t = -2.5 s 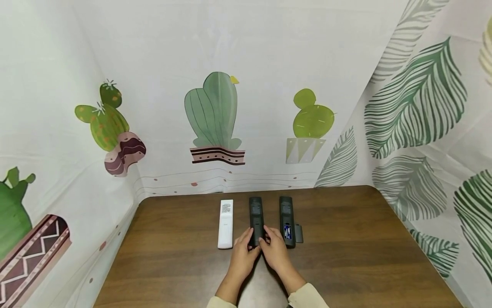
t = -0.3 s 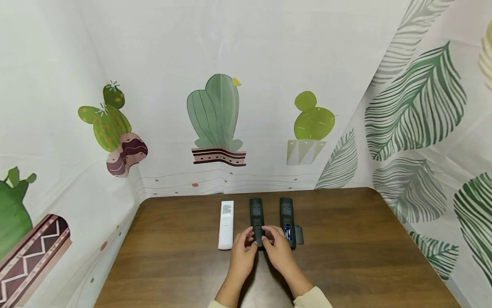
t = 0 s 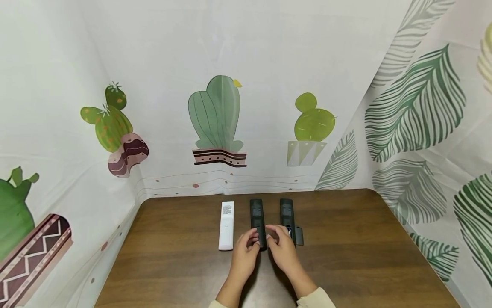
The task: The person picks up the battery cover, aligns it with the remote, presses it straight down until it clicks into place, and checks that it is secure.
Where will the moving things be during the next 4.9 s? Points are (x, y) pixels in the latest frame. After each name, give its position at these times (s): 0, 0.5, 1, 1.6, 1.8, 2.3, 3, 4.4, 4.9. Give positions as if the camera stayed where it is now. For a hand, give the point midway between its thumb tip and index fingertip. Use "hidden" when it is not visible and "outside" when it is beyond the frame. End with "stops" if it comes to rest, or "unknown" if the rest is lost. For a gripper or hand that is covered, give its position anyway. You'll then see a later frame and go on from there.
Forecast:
left hand: (259, 236) (267, 237) (275, 240) (278, 240) (279, 240) (281, 241) (286, 242) stops
right hand: (269, 232) (277, 230) (285, 228) (293, 230) (296, 231) (302, 233) (303, 232) (300, 234) (300, 235)

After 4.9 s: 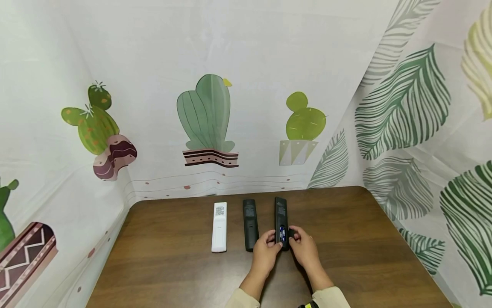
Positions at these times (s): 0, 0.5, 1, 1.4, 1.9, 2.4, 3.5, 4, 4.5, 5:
black remote control: (281, 223) (282, 224) (282, 225) (284, 224) (281, 220) (277, 219) (269, 222) (265, 221) stops
black battery cover: (292, 234) (292, 234) (292, 234) (294, 234) (294, 235) (291, 231) (281, 231) (279, 231) (278, 230) (271, 231)
left hand: (281, 238) (282, 239) (281, 242) (281, 241) (277, 239) (273, 237) (268, 240) (265, 239) stops
right hand: (293, 234) (293, 234) (293, 234) (295, 233) (297, 231) (294, 225) (283, 226) (282, 227) (281, 225) (274, 227)

